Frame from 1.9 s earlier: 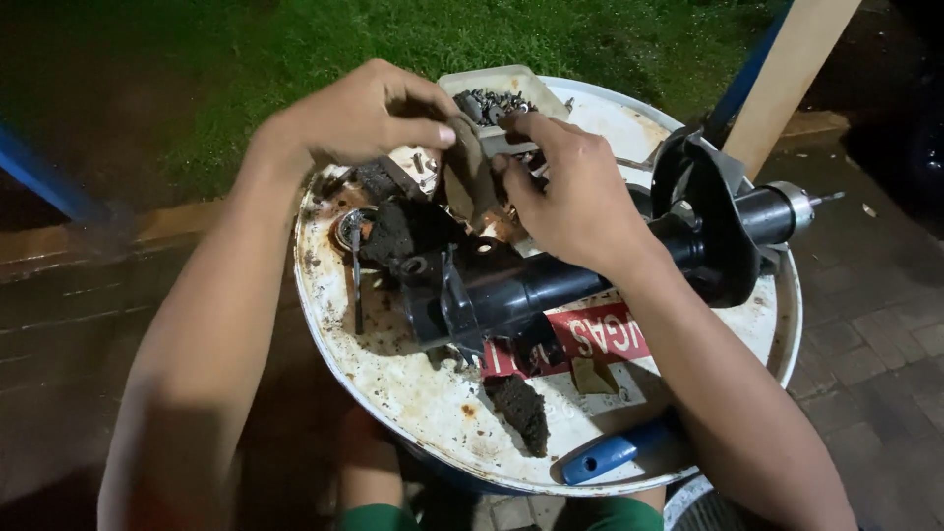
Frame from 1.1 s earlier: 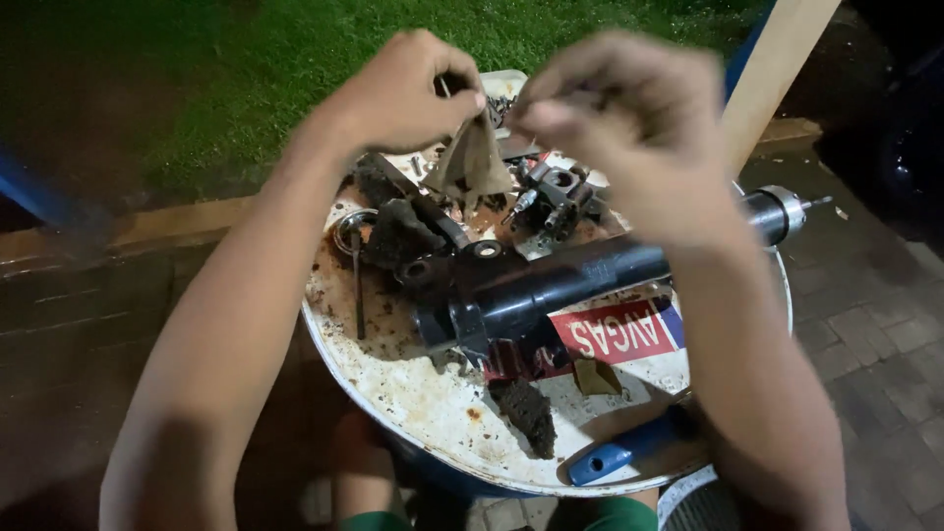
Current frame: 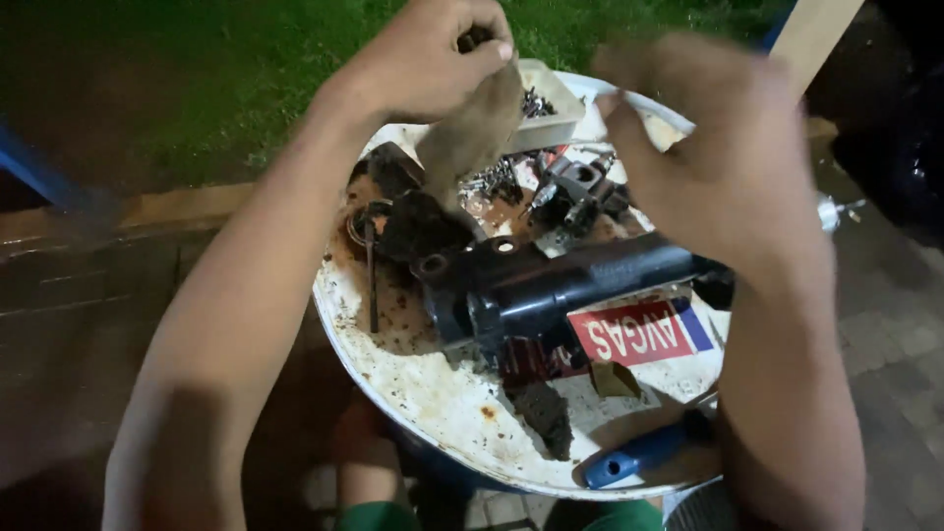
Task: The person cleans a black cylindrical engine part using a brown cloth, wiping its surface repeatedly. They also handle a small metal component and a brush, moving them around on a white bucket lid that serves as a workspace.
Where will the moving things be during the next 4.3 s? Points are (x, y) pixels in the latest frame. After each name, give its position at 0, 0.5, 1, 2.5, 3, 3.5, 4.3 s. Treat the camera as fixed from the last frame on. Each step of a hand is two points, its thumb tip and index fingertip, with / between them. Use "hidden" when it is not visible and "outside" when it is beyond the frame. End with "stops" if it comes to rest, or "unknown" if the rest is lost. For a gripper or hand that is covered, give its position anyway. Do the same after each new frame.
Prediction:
brown cloth: (472, 130) (480, 64) outside (476, 36) (514, 50) (508, 64) (521, 63)
left hand: (511, 49)/(510, 63) outside/(524, 22) outside outside outside outside outside/(509, 51)
right hand: (615, 91)/(604, 73) (522, 132)/(551, 209) (541, 138)/(511, 152) (619, 156)/(645, 200) (859, 161)/(874, 133) (687, 77)/(692, 89) (478, 187)/(494, 104)

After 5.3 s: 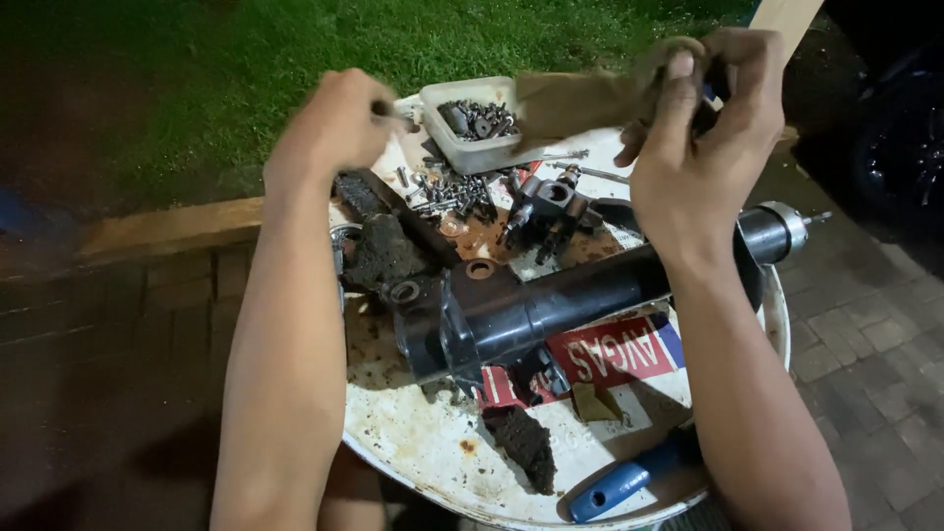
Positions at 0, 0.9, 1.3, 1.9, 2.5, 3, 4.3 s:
brown cloth: (605, 100) (582, 142) (570, 170) (515, 137) (560, 121) (565, 131) (564, 94)
left hand: (394, 124)/(407, 127) (565, 147)/(574, 135) (528, 155)/(555, 146) (501, 99)/(512, 96) (524, 83)/(500, 103) (539, 80)/(547, 86) (544, 55)/(557, 32)
right hand: (681, 56)/(683, 64) (676, 61)/(688, 81) (698, 63)/(693, 58) (595, 162)/(604, 93) (635, 87)/(627, 75) (625, 85)/(624, 64) (666, 109)/(647, 67)

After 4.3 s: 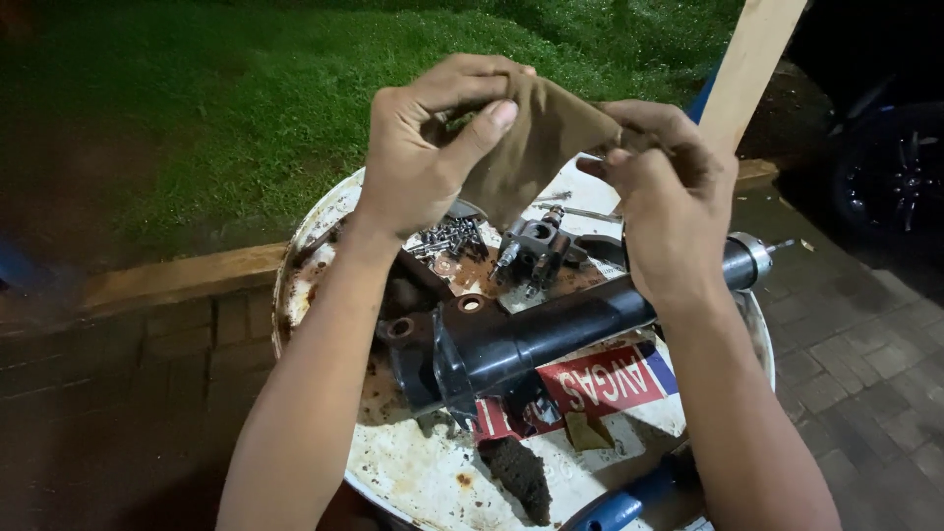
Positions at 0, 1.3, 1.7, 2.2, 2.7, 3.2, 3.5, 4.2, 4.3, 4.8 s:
brown cloth: (534, 145) (550, 182) (543, 171) (658, 242) (629, 270) (550, 295) (573, 385) (543, 308) (544, 309) (538, 300)
left hand: (513, 113)/(524, 95) (482, 139)/(500, 151) (517, 152)/(504, 121) (519, 150)/(513, 130) (503, 133)/(504, 113) (506, 120)/(497, 93) (502, 123)/(491, 88) (499, 123)/(488, 86) (499, 123)/(488, 86) (516, 137)/(501, 85)
right hand: (624, 153)/(603, 120) (601, 169)/(576, 165) (587, 194)/(581, 111) (646, 289)/(609, 249) (627, 315)/(593, 281) (574, 333)/(543, 310) (590, 423)/(572, 400) (546, 370)/(533, 329) (551, 383)/(536, 346) (556, 372)/(530, 329)

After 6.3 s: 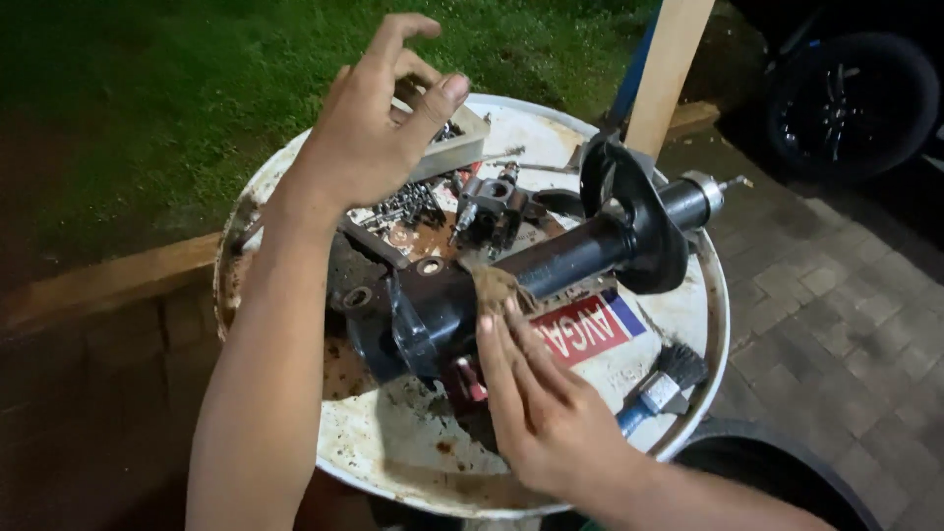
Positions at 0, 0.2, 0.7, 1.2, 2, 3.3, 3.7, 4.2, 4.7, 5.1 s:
brown cloth: (497, 288) (587, 243) (591, 213) (461, 264) (424, 261) (407, 296) (456, 388) (414, 378) (450, 401) (495, 355)
black cylindrical shock absorber strut: (534, 271) (534, 271) (534, 271) (534, 271) (534, 271) (541, 293) (528, 295) (525, 290) (518, 294) (518, 294)
left hand: (463, 85)/(441, 32) (461, 90)/(437, 38) (451, 82)/(427, 31) (433, 70)/(409, 23) (445, 95)/(422, 49) (432, 81)/(408, 31) (427, 82)/(391, 13) (427, 75)/(386, 16) (430, 86)/(422, 82) (424, 76)/(410, 54)
right hand: (512, 360)/(500, 311) (582, 276)/(577, 320) (587, 241)/(570, 264) (494, 302)/(436, 278) (440, 291)/(453, 314) (518, 386)/(485, 326) (477, 496)/(446, 422) (492, 388)/(447, 333) (497, 436)/(448, 421) (564, 421)/(510, 381)

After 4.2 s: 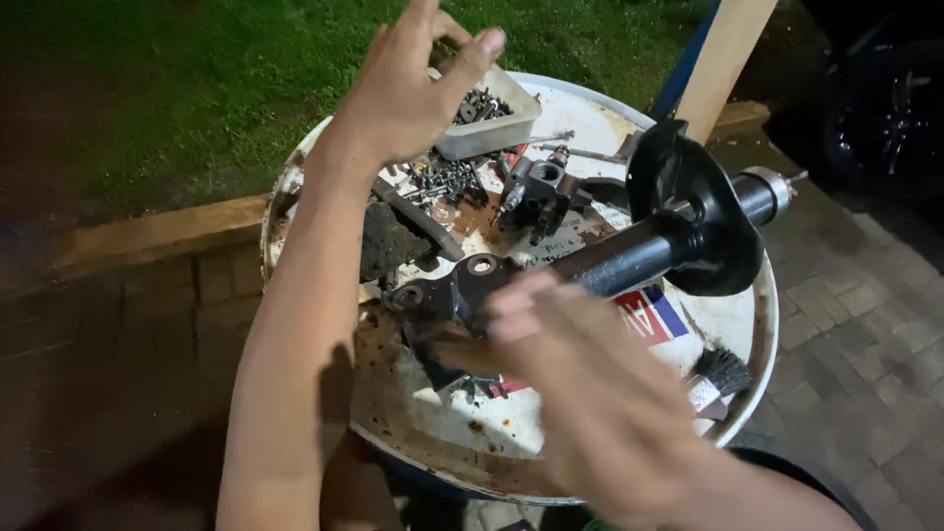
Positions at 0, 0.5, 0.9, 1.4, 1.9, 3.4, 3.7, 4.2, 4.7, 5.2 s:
brown cloth: (469, 351) (490, 380) (542, 338) (519, 375) (506, 413) hidden hidden (523, 207) (429, 279) (474, 228)
black cylindrical shock absorber strut: (584, 274) (570, 288) stops
left hand: (499, 42)/outside (504, 53)/(488, 50) (499, 42)/(480, 19) (500, 46)/(485, 35) (503, 45)/(488, 7) (485, 37)/outside (490, 41)/outside (481, 33)/outside (477, 24)/outside (475, 18)/outside
right hand: (544, 370)/(511, 310) (535, 419)/(488, 399) (609, 411)/(555, 366) (537, 412)/(518, 384) (505, 425)/(492, 397) (422, 367)/(408, 330) (412, 399)/(399, 358) (583, 247)/(532, 216) (462, 273)/(416, 247) (485, 214)/(470, 237)

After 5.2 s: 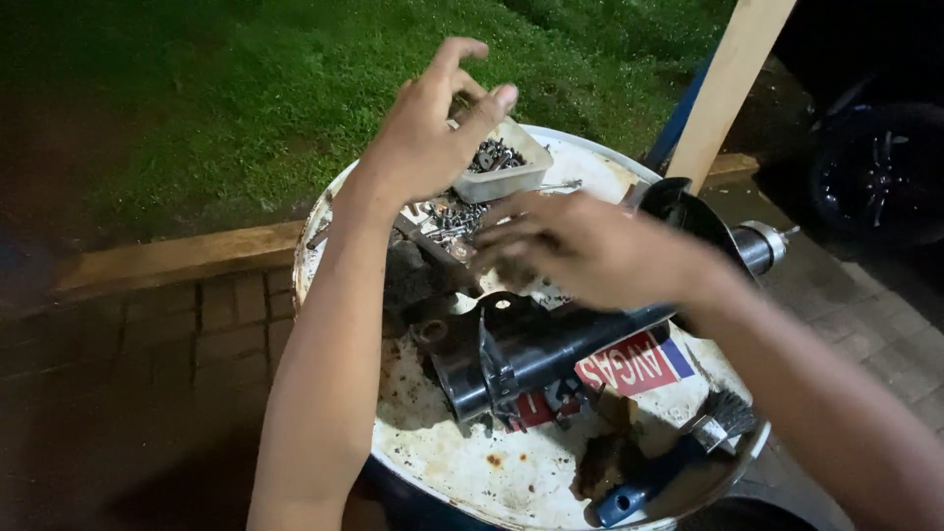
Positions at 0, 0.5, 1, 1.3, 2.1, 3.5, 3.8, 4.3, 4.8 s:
brown cloth: (504, 268) (462, 313) (513, 307) (521, 279) (559, 291) (689, 265) (656, 349) (688, 245) (732, 362)
left hand: (514, 90)/(492, 55) (512, 96)/(491, 58) (513, 95)/(489, 55) (513, 98)/(490, 55) (511, 90)/(490, 36) (544, 125)/(531, 75) (547, 127)/(531, 83) (559, 137)/(543, 114) (544, 128)/(531, 118)
right hand: (515, 257)/(501, 277) (506, 281)/(489, 292) (548, 317)/(528, 310) (559, 284)/(526, 292) (602, 307)/(563, 310) (715, 331)/(686, 298) (669, 391)/(655, 349) (692, 318)/(673, 275) (800, 363)/(775, 317)

